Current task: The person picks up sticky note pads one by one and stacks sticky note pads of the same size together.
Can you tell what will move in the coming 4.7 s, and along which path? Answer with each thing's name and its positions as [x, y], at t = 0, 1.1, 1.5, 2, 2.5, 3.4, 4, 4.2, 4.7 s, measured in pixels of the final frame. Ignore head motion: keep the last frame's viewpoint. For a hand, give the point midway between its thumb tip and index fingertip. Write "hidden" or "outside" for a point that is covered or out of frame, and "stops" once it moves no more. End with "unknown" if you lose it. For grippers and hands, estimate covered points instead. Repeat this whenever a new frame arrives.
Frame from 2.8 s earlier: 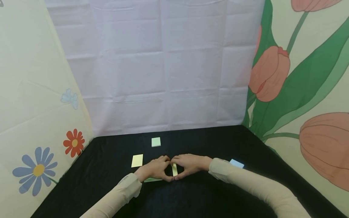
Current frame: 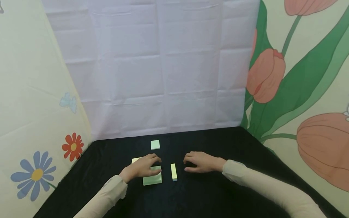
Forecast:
left hand: [168, 167] [158, 164] [154, 163] [150, 164] stops
right hand: [192, 168] [198, 168] [201, 166] [206, 167] [209, 167] [213, 169] [220, 168] [223, 169] [227, 171]

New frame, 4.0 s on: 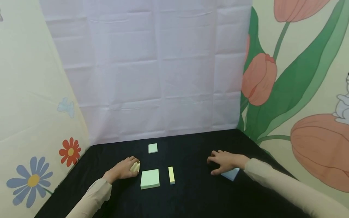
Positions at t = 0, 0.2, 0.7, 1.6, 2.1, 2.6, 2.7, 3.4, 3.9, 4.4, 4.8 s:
right hand: [217, 170] [220, 171] [224, 173] [229, 174] stops

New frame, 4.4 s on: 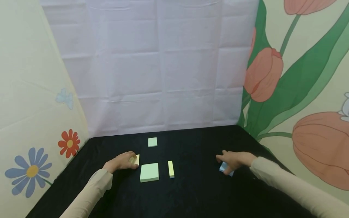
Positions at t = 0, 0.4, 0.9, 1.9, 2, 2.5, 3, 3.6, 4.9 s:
wide blue sticky note pad: [227, 169] [226, 168] [225, 167] [218, 165] [218, 165] [215, 165] [214, 165] [208, 166] [198, 167]
right hand: [230, 170] [230, 170] [229, 169] [222, 168] [221, 168] [220, 168] [218, 168] [212, 169] [202, 171]

